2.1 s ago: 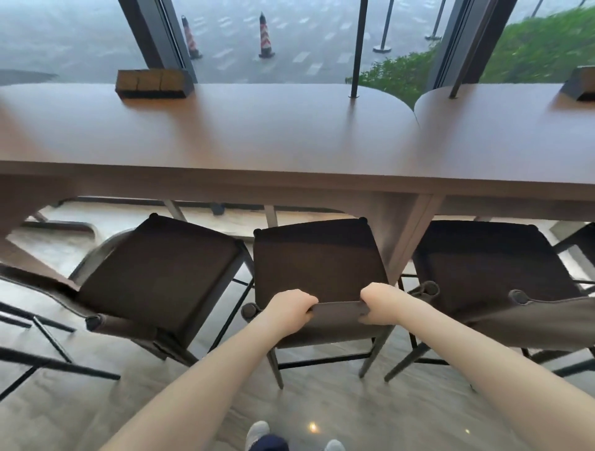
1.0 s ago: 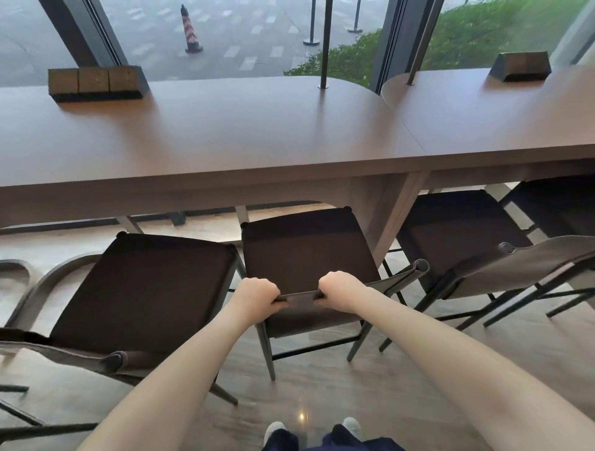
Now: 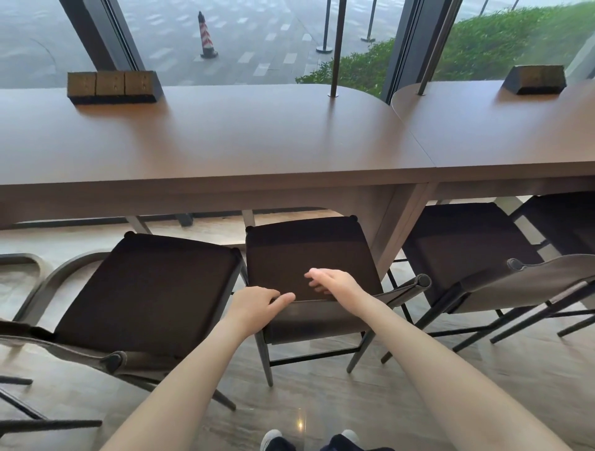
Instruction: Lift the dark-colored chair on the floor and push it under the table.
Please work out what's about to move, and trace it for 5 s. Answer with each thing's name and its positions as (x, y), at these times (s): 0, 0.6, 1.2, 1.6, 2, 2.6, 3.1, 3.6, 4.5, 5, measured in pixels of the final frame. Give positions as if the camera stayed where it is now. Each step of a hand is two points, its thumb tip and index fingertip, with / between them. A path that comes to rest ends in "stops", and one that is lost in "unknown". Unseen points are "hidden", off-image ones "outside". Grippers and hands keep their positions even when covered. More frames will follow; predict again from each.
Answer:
dark brown bar chair: (144, 302) (144, 302) (144, 302) (144, 302) (144, 302) (140, 307) (152, 302) (145, 292) (135, 279) (131, 278)
left hand: (292, 291)/(273, 309) (210, 253)/(233, 249) (25, 437)/(80, 399) outside outside (45, 397)/(50, 357) (82, 355)/(98, 344) (85, 336)/(98, 336) (106, 309)/(111, 310) (107, 308)/(110, 311)
right hand: (309, 269)/(305, 277) (345, 227)/(324, 231) (221, 277)/(202, 294) (147, 315)/(131, 334) (103, 310)/(85, 322) (100, 377)/(106, 353) (119, 361)/(123, 360) (129, 337)/(136, 335) (139, 300)/(146, 302) (138, 303)/(145, 305)

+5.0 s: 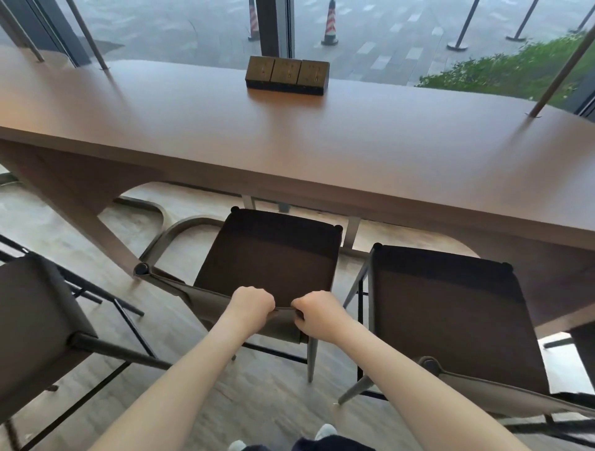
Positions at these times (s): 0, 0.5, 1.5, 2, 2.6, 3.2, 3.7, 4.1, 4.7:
dark brown bar chair: (268, 270) (262, 270) (248, 276) (242, 282) (231, 281) (224, 286) (191, 295) stops
left hand: (262, 306)/(262, 307) (265, 302)/(269, 301) (193, 297)/(186, 296) (187, 301)/(178, 301) (183, 300)/(176, 300) (183, 304)/(173, 302) (177, 269)/(198, 276) (135, 250)/(168, 252) outside
right hand: (295, 312)/(299, 316) (296, 312)/(296, 312) (285, 319)/(296, 322) (281, 324)/(295, 326) (279, 325)/(291, 326) (276, 332)/(286, 336) (273, 299)/(274, 288) (267, 266)/(258, 257) (134, 250)/(119, 251)

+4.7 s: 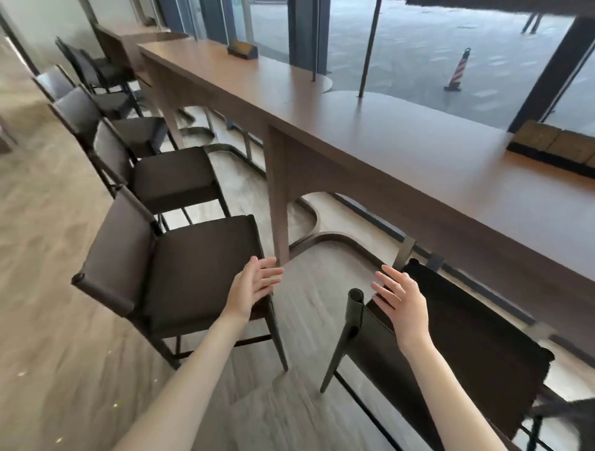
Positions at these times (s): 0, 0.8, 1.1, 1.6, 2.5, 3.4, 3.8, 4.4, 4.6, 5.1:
dark brown bar chair: (191, 274) (191, 274) (191, 274) (191, 274) (191, 274) (191, 274) (191, 274) (191, 274) (197, 263) (201, 264)
left hand: (254, 256)/(276, 261) (109, 423)/(153, 388) outside outside outside (65, 197)/(89, 205) (109, 189)/(122, 204) (81, 256)/(117, 250) (92, 259)/(113, 259) (105, 258)/(115, 256)
right hand: (401, 277)/(382, 268) (311, 301)/(291, 303) (261, 322)/(242, 330) (118, 329)/(104, 335) (73, 250)/(64, 254) (170, 215)/(164, 215) (166, 231)/(164, 227) (72, 250)/(108, 241) (85, 272)/(108, 267) (101, 272)/(108, 284)

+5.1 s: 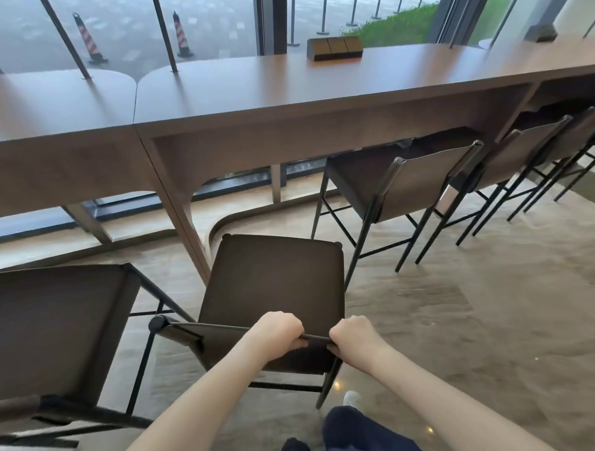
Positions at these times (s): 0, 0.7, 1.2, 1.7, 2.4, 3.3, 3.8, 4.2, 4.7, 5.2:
dark brown bar chair: (270, 298) (276, 258) (280, 246) (287, 249) (292, 243) (296, 244) (302, 232) (304, 230) (304, 234) (288, 229)
left hand: (306, 337)/(291, 337) (334, 255)/(324, 257) (349, 220)/(339, 226) (361, 206)/(355, 216) (372, 202)/(368, 210) (376, 199)/(370, 207) (349, 227)/(329, 217) (337, 244)/(326, 246) (328, 246)/(322, 253) (275, 239)/(270, 246)
right hand: (330, 336)/(340, 335) (351, 250)/(360, 246) (362, 215)/(367, 210) (370, 201)/(376, 197) (378, 197)/(383, 193) (380, 196)/(384, 192) (355, 221)/(346, 215) (333, 243)/(334, 241) (331, 242)/(336, 241) (277, 239)/(283, 241)

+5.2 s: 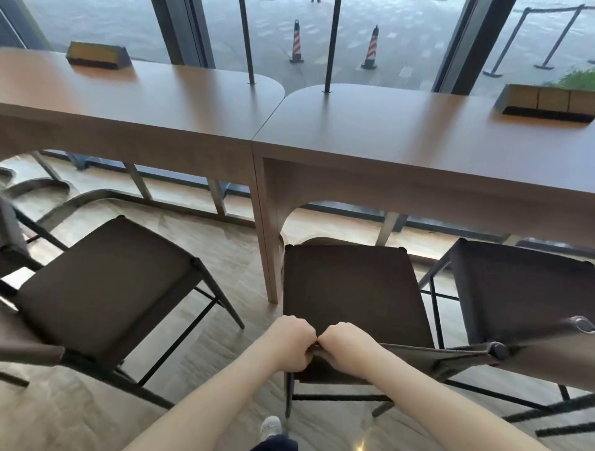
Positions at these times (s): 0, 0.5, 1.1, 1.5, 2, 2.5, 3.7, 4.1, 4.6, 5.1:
dark brown bar chair: (358, 307) (327, 271) (313, 252) (307, 254) (307, 253) (309, 254) (312, 258) (312, 255) (320, 250) (342, 241)
left hand: (311, 345)/(302, 347) (266, 286)/(259, 291) (251, 253)/(242, 255) (243, 252)/(237, 256) (245, 253)/(242, 254) (242, 251)/(241, 254) (336, 299)/(331, 299) (345, 300)/(339, 301) (353, 293)/(352, 295) (378, 273)/(377, 275)
right hand: (314, 344)/(324, 346) (275, 289)/(284, 292) (256, 254)/(263, 258) (251, 253)/(257, 258) (253, 257)/(254, 260) (251, 256)/(253, 257) (346, 300)/(348, 305) (354, 302)/(359, 306) (361, 296)/(369, 302) (388, 273)/(394, 277)

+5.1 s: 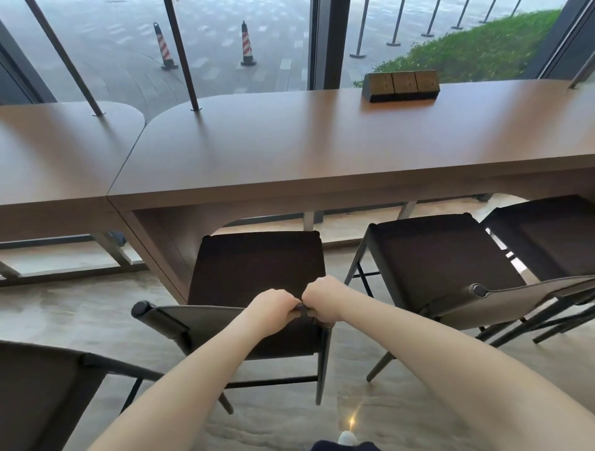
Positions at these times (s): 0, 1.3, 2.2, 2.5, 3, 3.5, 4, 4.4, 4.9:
dark brown bar chair: (253, 286) (274, 292) (271, 295) (270, 298) (267, 301) (267, 300) (272, 306) stops
left hand: (300, 309)/(300, 308) (333, 312)/(331, 310) (237, 334)/(218, 338) (235, 336)/(218, 336) (225, 340)/(202, 342) (233, 336)/(204, 349) (236, 323)/(232, 338) (186, 273)/(202, 271) (46, 372)/(88, 348)
right hand: (310, 305)/(317, 306) (344, 307)/(346, 308) (268, 329)/(285, 325) (267, 332)/(285, 327) (256, 339)/(276, 337) (259, 334)/(279, 331) (259, 303)/(255, 295) (302, 249)/(281, 251) (226, 250)/(204, 262)

